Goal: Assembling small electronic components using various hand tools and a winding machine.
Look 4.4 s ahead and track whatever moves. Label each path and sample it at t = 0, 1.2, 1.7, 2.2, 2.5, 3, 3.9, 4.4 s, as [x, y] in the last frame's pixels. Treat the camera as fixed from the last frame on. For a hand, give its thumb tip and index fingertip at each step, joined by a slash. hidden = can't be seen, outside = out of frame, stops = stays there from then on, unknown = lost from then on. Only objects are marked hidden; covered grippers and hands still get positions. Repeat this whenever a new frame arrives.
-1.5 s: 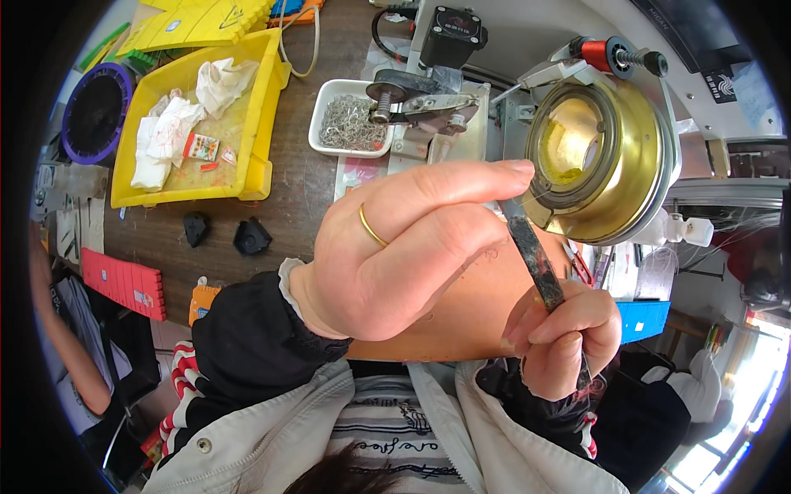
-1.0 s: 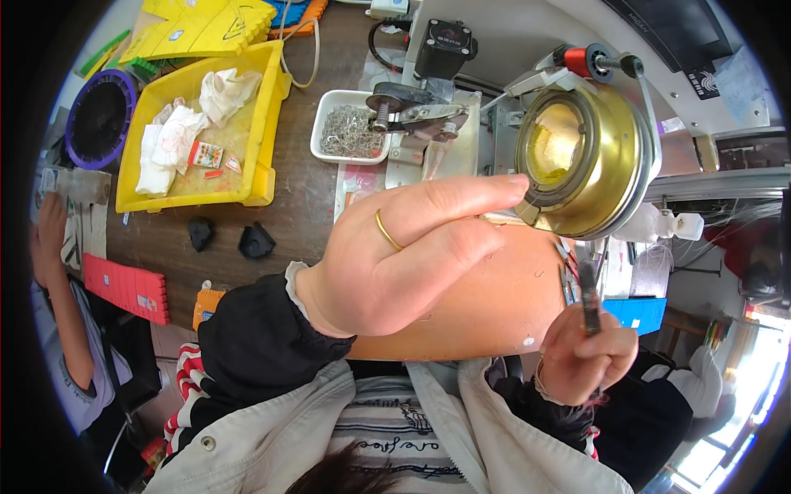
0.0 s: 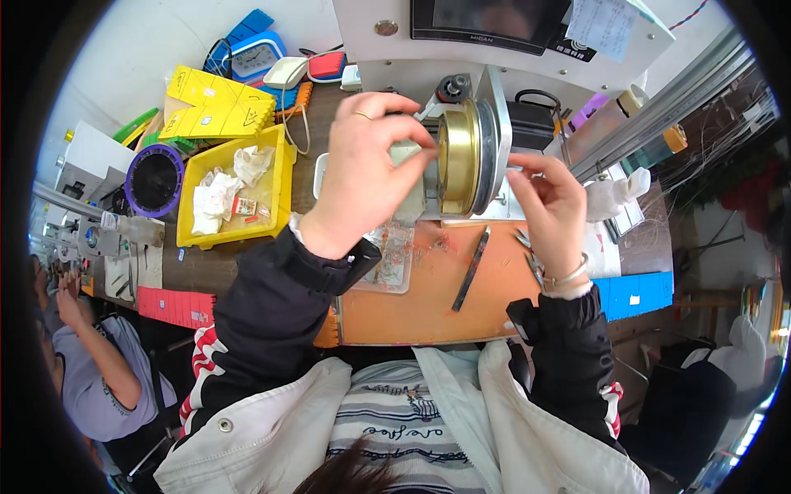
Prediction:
thin clear line with small hooks: [472, 161] [550, 283] [504, 183] [556, 216] hidden [694, 24] [708, 64] [725, 50]
left hand: [421, 150]/[420, 139] [521, 275]/[531, 263] [388, 193]/[392, 192] [394, 200]/[391, 206] [399, 193]/[393, 199] [404, 214]/[400, 216] [448, 228]/[448, 230] [442, 227]/[439, 230]
right hand: [510, 178]/[510, 159] [536, 296]/[543, 281] [586, 212]/[601, 188] [671, 249]/[685, 212] unknown

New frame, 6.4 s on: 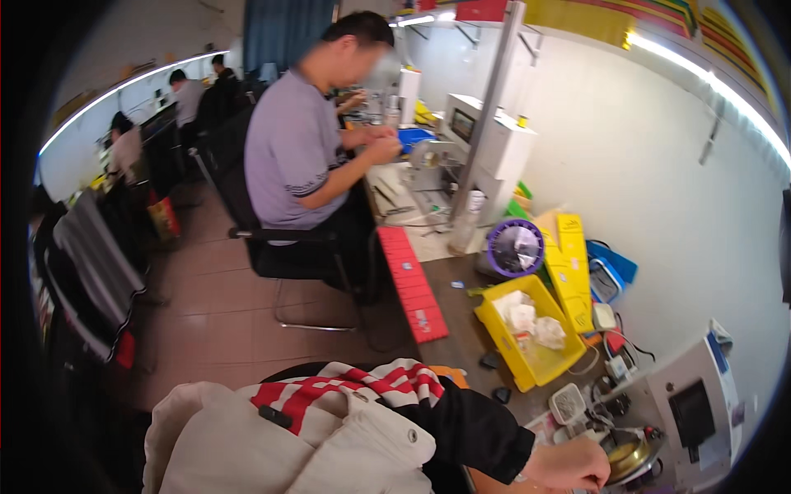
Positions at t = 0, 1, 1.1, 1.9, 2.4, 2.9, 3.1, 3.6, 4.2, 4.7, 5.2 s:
thin clear line with small hooks: hidden hidden hidden hidden [621, 457] [611, 463] [615, 477] outside [576, 489] [582, 464] [582, 451]
left hand: [592, 490]/[593, 483] [614, 469]/[611, 468] [616, 468]/[615, 461] [620, 429]/[623, 429] [619, 413]/[622, 410] [602, 390]/[607, 389] [599, 390]/[603, 388] [567, 470]/[567, 471] [560, 417]/[563, 419] [542, 363]/[544, 370] [530, 342]/[527, 350]
right hand: outside/[600, 493] outside outside outside outside outside outside outside outside outside outside

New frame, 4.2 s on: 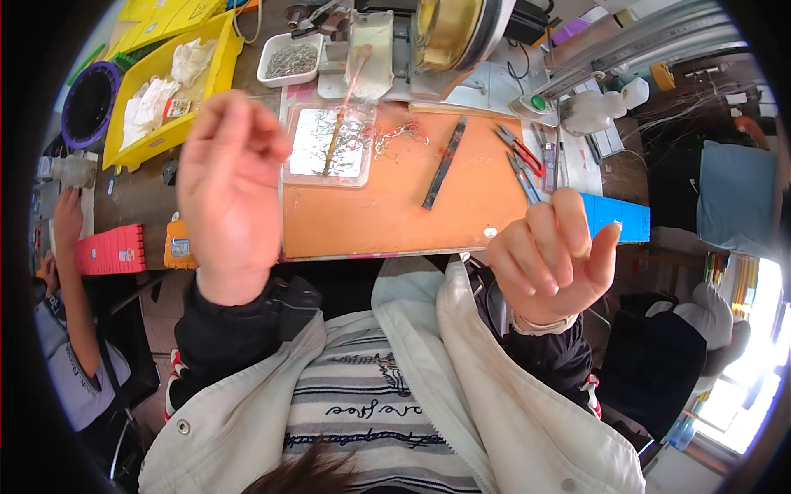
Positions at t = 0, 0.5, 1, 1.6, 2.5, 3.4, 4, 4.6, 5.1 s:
thin clear line with small hooks: [426, 142] [384, 88] [362, 75] [337, 78] [306, 131] hidden hidden hidden hidden
left hand: [229, 111]/[246, 99] [123, 141]/[136, 134] [100, 157]/[112, 161] [99, 170]/[109, 172] [129, 157]/[138, 161] [149, 156]/[155, 154] [195, 157]/[205, 161] [179, 173]/[192, 179] [189, 170]/[199, 179]
right hand: [627, 223]/[575, 248] [614, 144]/[613, 127] [593, 93]/[598, 92] [576, 82]/[562, 79] [511, 150]/[492, 143] [515, 175]/[519, 165] [500, 180]/[504, 156] [490, 148]/[500, 136] [486, 142]/[498, 131]

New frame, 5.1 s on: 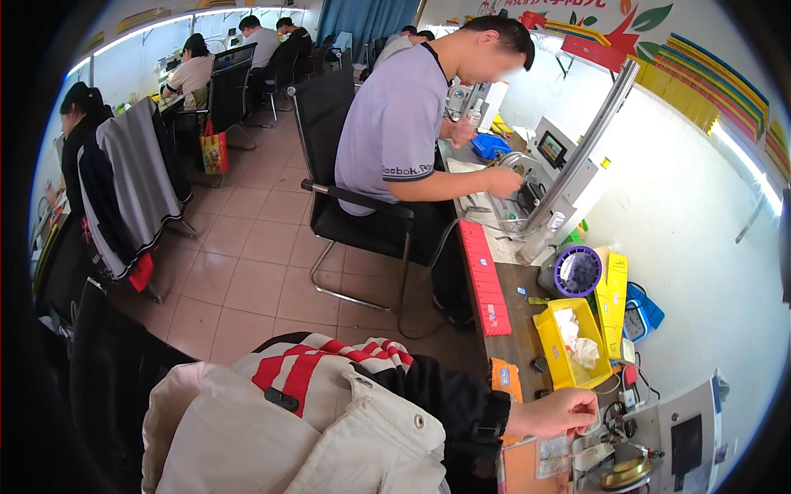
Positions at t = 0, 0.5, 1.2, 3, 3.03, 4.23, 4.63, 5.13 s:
left hand: [594, 420]/[587, 421] [578, 433]/[577, 435] outside outside outside outside outside outside

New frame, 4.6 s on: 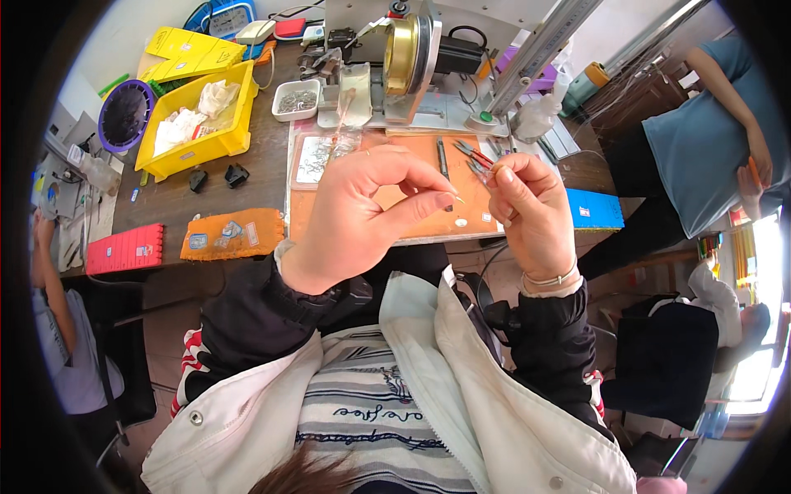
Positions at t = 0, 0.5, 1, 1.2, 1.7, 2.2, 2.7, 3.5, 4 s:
thin clear line with small hooks: [475, 191] [478, 183] [476, 172] [476, 170] [475, 172] [468, 174] [461, 177] [453, 185] hidden
left hand: [434, 203]/[436, 194] [455, 189]/[460, 178] [452, 179]/[461, 165] [450, 179]/[461, 166] [447, 182]/[459, 169] [444, 181]/[455, 171] [442, 179]/[448, 170] [435, 187]/[442, 179] [430, 192]/[430, 181]
right hand: [502, 168]/[494, 170] [497, 166]/[480, 166] [491, 164]/[467, 160] [490, 166]/[466, 162] [484, 167]/[465, 163] [479, 167]/[457, 160] [468, 171]/[450, 163] [460, 181]/[451, 187] [454, 181]/[454, 185]

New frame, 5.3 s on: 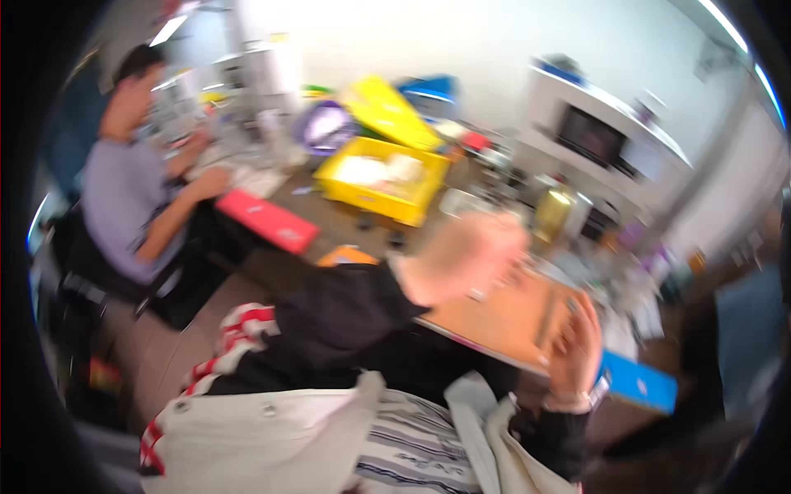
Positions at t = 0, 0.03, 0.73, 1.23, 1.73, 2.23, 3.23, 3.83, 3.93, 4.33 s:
thin clear line with small hooks: hidden hidden [569, 256] [566, 260] [559, 268] [489, 287] [521, 354] [531, 364] [539, 375] [631, 460]
left hand: [523, 267]/[521, 259] [514, 258]/[512, 253] [494, 233]/[495, 231] [488, 238]/[489, 234] [478, 234]/[476, 231] [468, 271]/[473, 260] [505, 349]/[522, 335] [520, 368]/[535, 360] [529, 378]/[547, 369] [581, 359]/[595, 350]
right hand: [585, 316]/[583, 297] [585, 314]/[583, 296] [645, 274]/[655, 268] [646, 270]/[642, 271] [646, 298]/[641, 301] [680, 379]/[689, 355] [516, 358]/[526, 355] [528, 375]/[543, 375] [536, 385]/[549, 386] outside

